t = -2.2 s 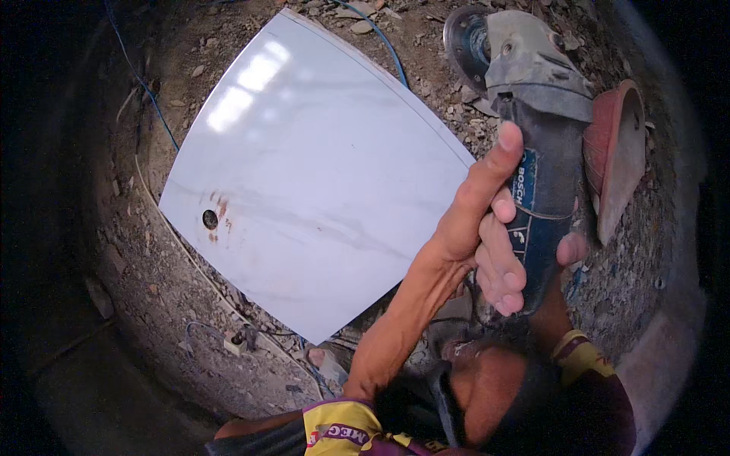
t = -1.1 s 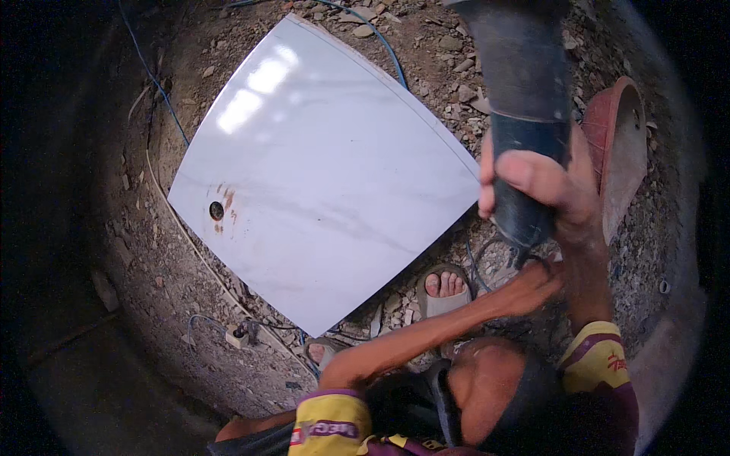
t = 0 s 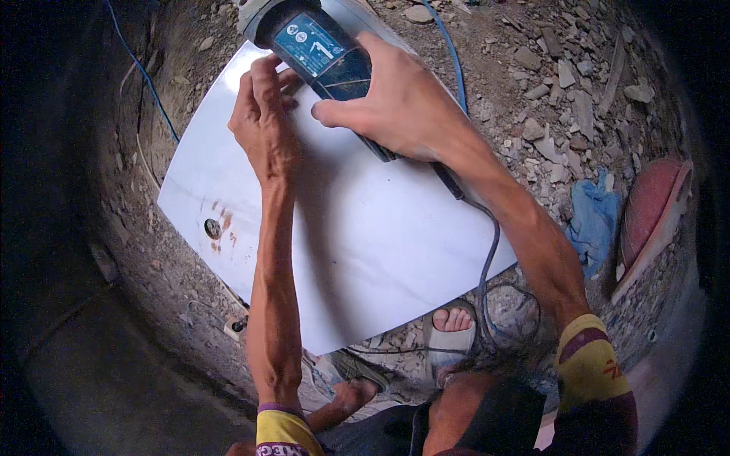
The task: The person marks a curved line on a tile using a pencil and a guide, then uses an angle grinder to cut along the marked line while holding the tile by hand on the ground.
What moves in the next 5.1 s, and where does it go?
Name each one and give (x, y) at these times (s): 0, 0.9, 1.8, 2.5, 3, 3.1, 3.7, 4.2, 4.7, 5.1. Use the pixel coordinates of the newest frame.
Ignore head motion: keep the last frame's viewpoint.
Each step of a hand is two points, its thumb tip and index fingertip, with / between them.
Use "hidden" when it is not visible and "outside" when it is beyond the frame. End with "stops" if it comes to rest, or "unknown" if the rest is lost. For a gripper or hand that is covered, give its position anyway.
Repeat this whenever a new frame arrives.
blue angle grinder: (319, 55) (310, 35) (308, 39) (306, 37) (307, 32) (308, 33) (311, 38) (316, 42) (324, 48) (328, 56)
left hand: (262, 60)/(279, 59) (261, 117)/(204, 97) stops
right hand: (322, 114)/(352, 70) (313, 92)/(342, 50) (313, 95)/(348, 62) (313, 89)/(348, 59) (306, 88)/(341, 53) (307, 88)/(342, 52) (318, 96)/(353, 73) (325, 99)/(356, 87) (331, 108)/(368, 82) (340, 116)/(368, 93)

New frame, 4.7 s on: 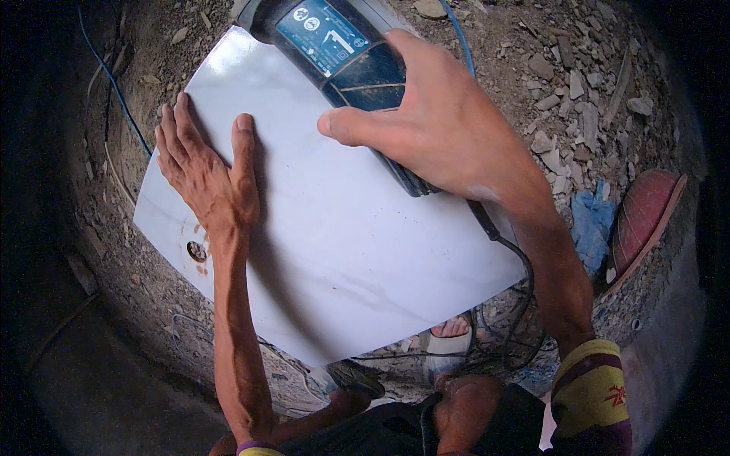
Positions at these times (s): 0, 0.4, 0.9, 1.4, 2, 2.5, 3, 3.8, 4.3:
blue angle grinder: (331, 46) (337, 56) (349, 65) (355, 76) (371, 90) (382, 106) (396, 123) (385, 110) (406, 138)
right hand: (342, 124)/(379, 88) (353, 134)/(381, 103) (368, 144)/(392, 114) (374, 158)/(401, 112) (381, 179)/(410, 132) (392, 193)/(421, 149) (403, 209)/(430, 159) (398, 196)/(422, 152) (413, 224)/(435, 180)

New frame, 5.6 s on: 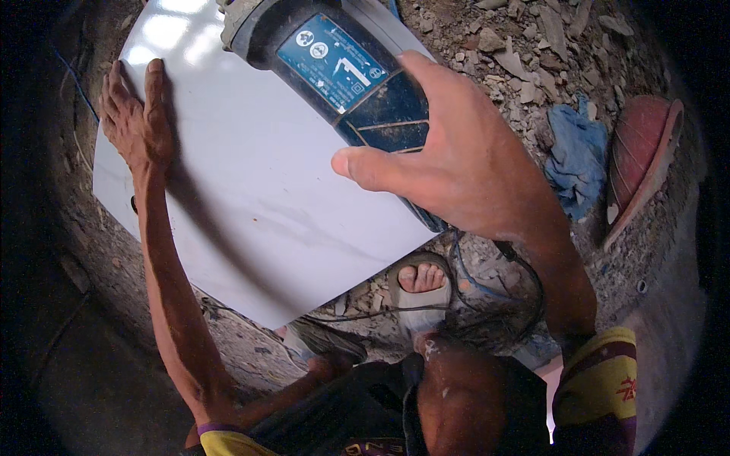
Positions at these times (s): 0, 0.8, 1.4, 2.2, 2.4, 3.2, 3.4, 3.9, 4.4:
blue angle grinder: (335, 68) (359, 92) (383, 117) (409, 146) (417, 154) (436, 178) (443, 186) (454, 199) (458, 206)
right hand: (356, 156)/(383, 107) (381, 183)/(406, 132) (399, 207)/(426, 155) (419, 232)/(446, 180) (426, 237)/(451, 186) (444, 260)/(465, 207) (446, 266)/(466, 212) (458, 274)/(478, 208) (461, 279)/(483, 214)

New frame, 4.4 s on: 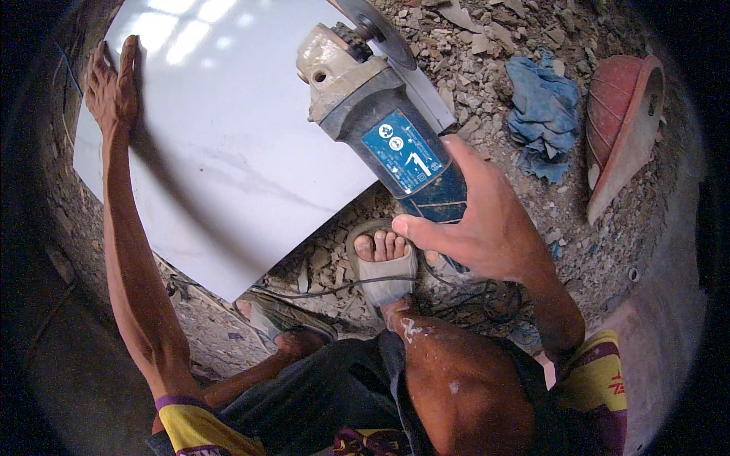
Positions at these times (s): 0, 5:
blue angle grinder: (396, 145) (447, 213)
right hand: (403, 223)/(429, 158) (449, 280)/(469, 229)

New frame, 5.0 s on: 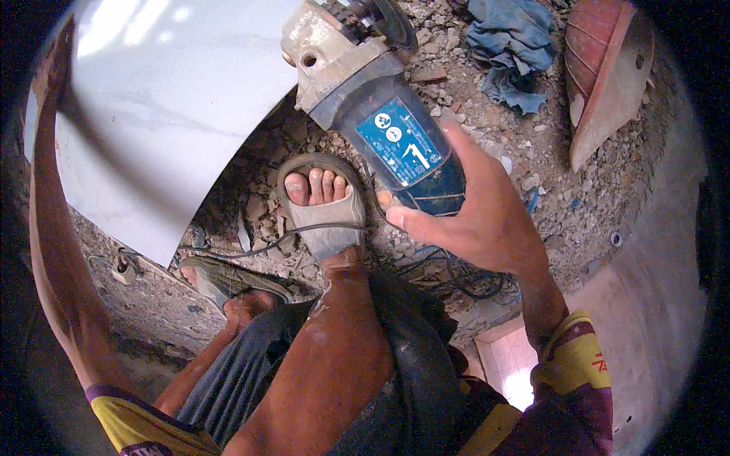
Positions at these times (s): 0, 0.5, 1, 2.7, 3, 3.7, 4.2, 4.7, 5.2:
blue angle grinder: (388, 128) (405, 167) hidden hidden hidden hidden hidden hidden hidden
right hand: (394, 215)/(420, 150) (412, 252)/(431, 171) (96, 13)/outside unknown

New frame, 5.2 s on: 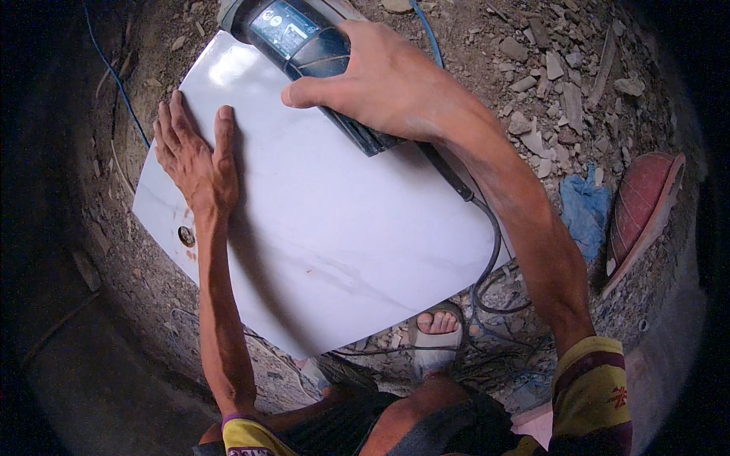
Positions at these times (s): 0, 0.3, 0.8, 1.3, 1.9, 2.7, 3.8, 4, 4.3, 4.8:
blue angle grinder: (293, 36) (299, 34) (300, 43) (310, 52) (315, 59) (329, 71) (338, 82) (339, 85) (343, 91) (351, 95)
right hand: (298, 102)/(334, 83) (302, 101)/(337, 83) (304, 108)/(334, 82) (314, 121)/(343, 86) (319, 128)/(347, 87) (337, 140)/(367, 104) (351, 153)/(376, 125) (352, 159)/(373, 128) (358, 164)/(378, 132) (365, 170)/(387, 130)

